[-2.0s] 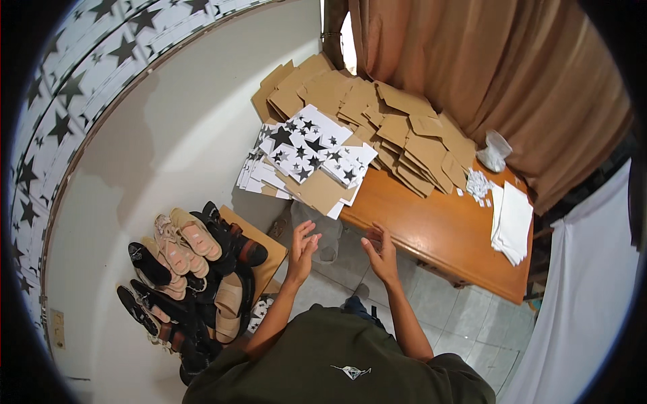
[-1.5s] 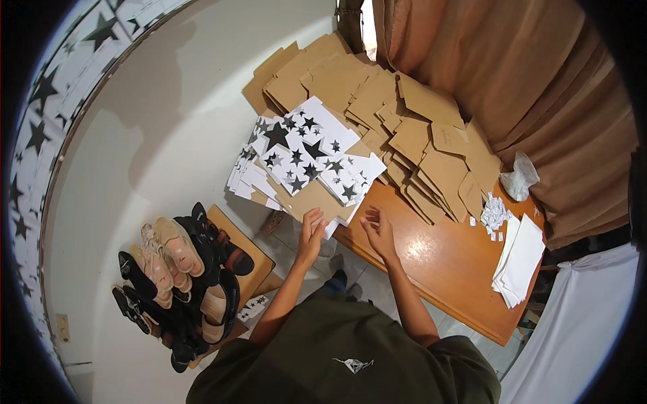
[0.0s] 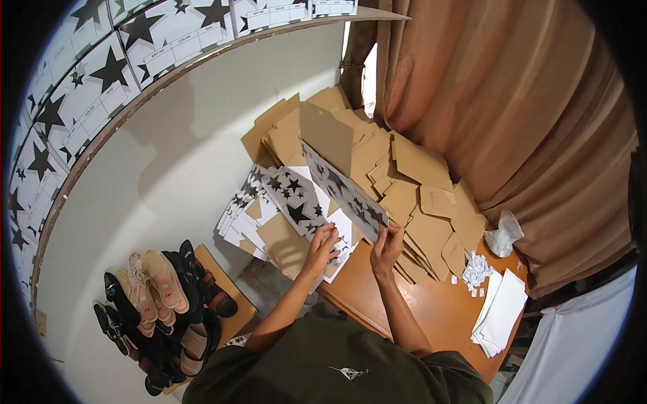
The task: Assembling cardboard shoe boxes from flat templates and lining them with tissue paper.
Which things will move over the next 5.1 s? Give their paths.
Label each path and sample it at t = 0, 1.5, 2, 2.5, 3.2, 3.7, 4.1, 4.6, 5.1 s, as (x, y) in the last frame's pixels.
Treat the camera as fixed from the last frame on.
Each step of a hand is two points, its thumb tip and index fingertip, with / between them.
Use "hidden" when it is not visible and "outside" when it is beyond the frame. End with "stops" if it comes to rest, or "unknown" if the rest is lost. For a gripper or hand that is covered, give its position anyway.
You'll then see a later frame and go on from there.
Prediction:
white cardboard shoe box with black stars: (345, 192) (486, 329) (488, 323) (470, 305) (473, 309) (499, 312) (499, 316) (479, 308) (479, 308)
left hand: (334, 233)/(334, 227) (453, 383)/(461, 343) (446, 348)/(458, 316) (438, 306)/(442, 283) (459, 302)/(471, 280) (479, 319)/(504, 314) (490, 334)/(499, 291) (473, 297)/(470, 279) (472, 330)/(478, 284)
right hand: (382, 227)/(383, 227) (474, 355)/(456, 345) (484, 348)/(477, 343) (471, 347)/(473, 342) (486, 341)/(473, 334) (514, 322)/(497, 309) (507, 336)/(501, 318) (482, 350)/(501, 320) (499, 339)/(500, 314)

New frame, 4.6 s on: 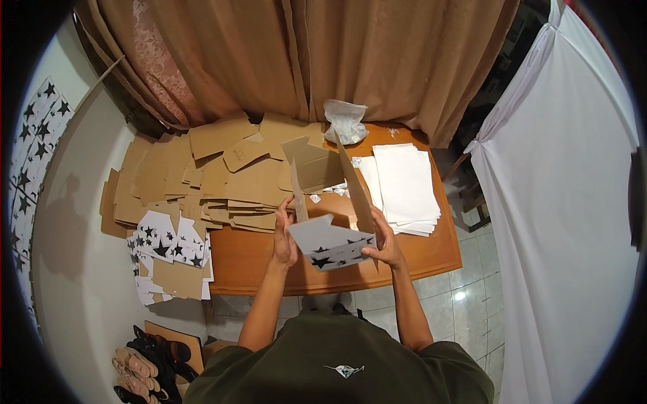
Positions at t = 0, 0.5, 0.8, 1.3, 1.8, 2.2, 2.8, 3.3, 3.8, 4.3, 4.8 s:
white cardboard shoe box with black stars: (331, 212) (330, 212) (335, 210) (338, 210) (336, 212) (334, 219) (336, 219) (335, 219) (331, 225) stops
left hand: (277, 215)/(291, 195) (330, 240)/(298, 195) (333, 244)/(307, 195) (336, 268)/(333, 217) (339, 257)/(315, 202) (306, 199)/(272, 166) (316, 199)/(315, 190) (305, 206)/(327, 190) (310, 212)/(325, 198) stops
right hand: (361, 251)/(365, 206) (371, 228)/(366, 199) (350, 232)/(367, 194) (353, 224)/(363, 193) (348, 232)/(359, 200) (348, 238)/(356, 205) (347, 237)/(354, 204) (346, 238)/(353, 206) (337, 246)/(350, 208) (343, 243)/(353, 206) (344, 241)/(353, 205)

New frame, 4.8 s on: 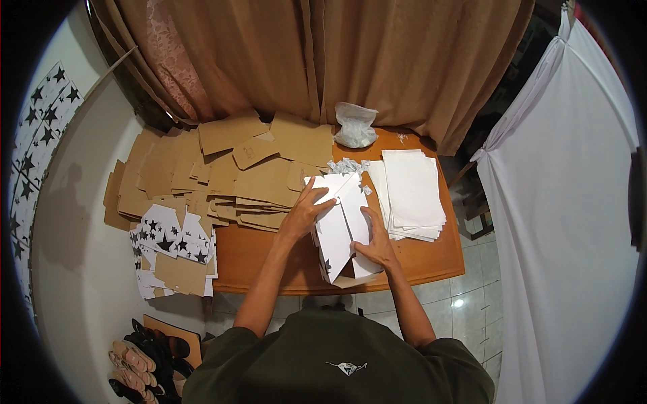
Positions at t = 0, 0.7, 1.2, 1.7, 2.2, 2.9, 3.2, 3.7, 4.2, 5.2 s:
white cardboard shoe box with black stars: (343, 227) (352, 215) (361, 202) (362, 203) (362, 201) (356, 201) (366, 177) (358, 210) (346, 227) (351, 226)
left hand: (320, 212)/(335, 202) (331, 218)/(338, 202) (344, 245)/(342, 228) (334, 237)/(345, 227) (335, 233)/(345, 223) (348, 233)/(321, 199) (339, 227)/(306, 182) (318, 248)/(308, 207) (332, 277)/(319, 236) (315, 231)/(305, 212)
right hand: (354, 243)/(364, 208) (355, 234)/(373, 199) (358, 221)/(385, 191) (359, 221)/(388, 193) (357, 219)/(386, 191) (354, 225)/(391, 191) (374, 225)/(394, 193) (379, 239)/(384, 215) (359, 264)/(369, 233) (381, 249)/(394, 235)

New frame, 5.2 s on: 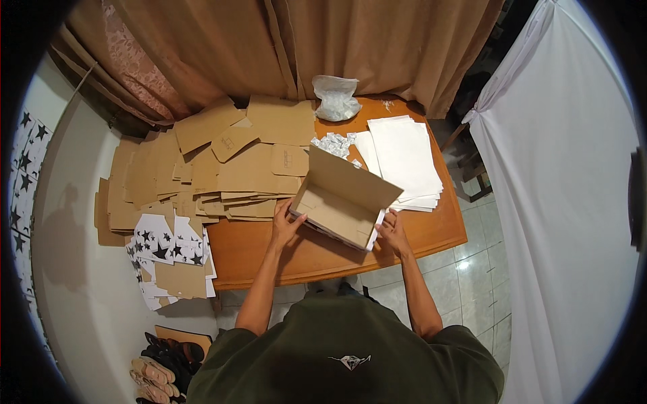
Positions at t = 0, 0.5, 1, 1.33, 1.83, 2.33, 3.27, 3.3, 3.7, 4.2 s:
white cardboard shoe box with black stars: (342, 205) (328, 214) stops
left hand: (305, 215)/(291, 197) (301, 242)/(286, 230) (299, 244)/(290, 231) (297, 242)/(290, 232) (288, 229)/(280, 217) (305, 197)/(303, 189) (312, 240)/(319, 232) (312, 240)/(319, 232) (313, 243)/(320, 235) (321, 243)/(323, 237)
right hand: (376, 225)/(388, 208) (370, 212)/(372, 202) (363, 230)/(369, 207) (362, 230)/(370, 207) (365, 219)/(380, 196) (353, 195)/(359, 183) (343, 239)/(344, 231) (344, 239)/(344, 231) (343, 241)/(342, 234) (339, 248)/(331, 240)

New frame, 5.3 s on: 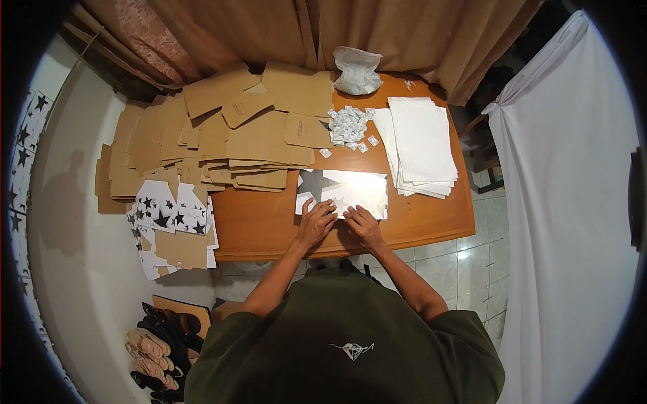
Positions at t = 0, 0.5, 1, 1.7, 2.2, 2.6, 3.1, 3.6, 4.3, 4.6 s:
white cardboard shoe box with black stars: (342, 195) (342, 194) (343, 193) (343, 200) (324, 259) (314, 392) outside outside hidden hidden
left hand: (336, 219)/(336, 216) (336, 218)/(336, 214) (345, 225)/(341, 221) (375, 236)/(334, 234) (345, 279)/(314, 284) (338, 371)/(311, 392) outside outside unknown
right hand: (350, 225)/(346, 217) (348, 216)/(350, 211) (378, 194)/(383, 180) (383, 208)/(378, 174) (357, 241)/(337, 223) (339, 340)/(309, 343) outside outside unknown

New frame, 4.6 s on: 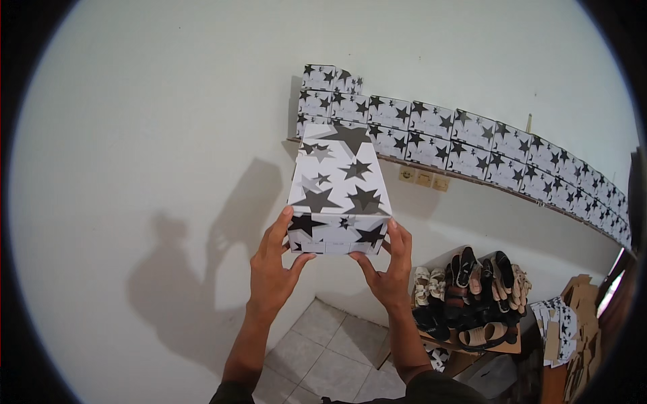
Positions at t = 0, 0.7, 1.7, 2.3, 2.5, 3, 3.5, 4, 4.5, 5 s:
white cardboard shoe box with black stars: (338, 192) (335, 103) (348, 78) (348, 78) (349, 78) (347, 81) hidden hidden hidden hidden
left hand: (312, 255)/(288, 210) (322, 133)/(307, 82) (343, 93)/(336, 64) (347, 98)/(343, 86) (350, 100)/(345, 87) (338, 134)/(336, 117) (381, 268)/(387, 273) (441, 359)/(442, 361) (480, 374)/(480, 375) (528, 355)/(527, 356)
right hand: (352, 253)/(387, 221) (357, 136)/(376, 110) (363, 89)/(371, 78) (365, 97)/(371, 86) (366, 102)/(375, 92) (358, 139)/(367, 119) (395, 291)/(414, 290) (426, 399)/outside outside (528, 385)/(533, 386)

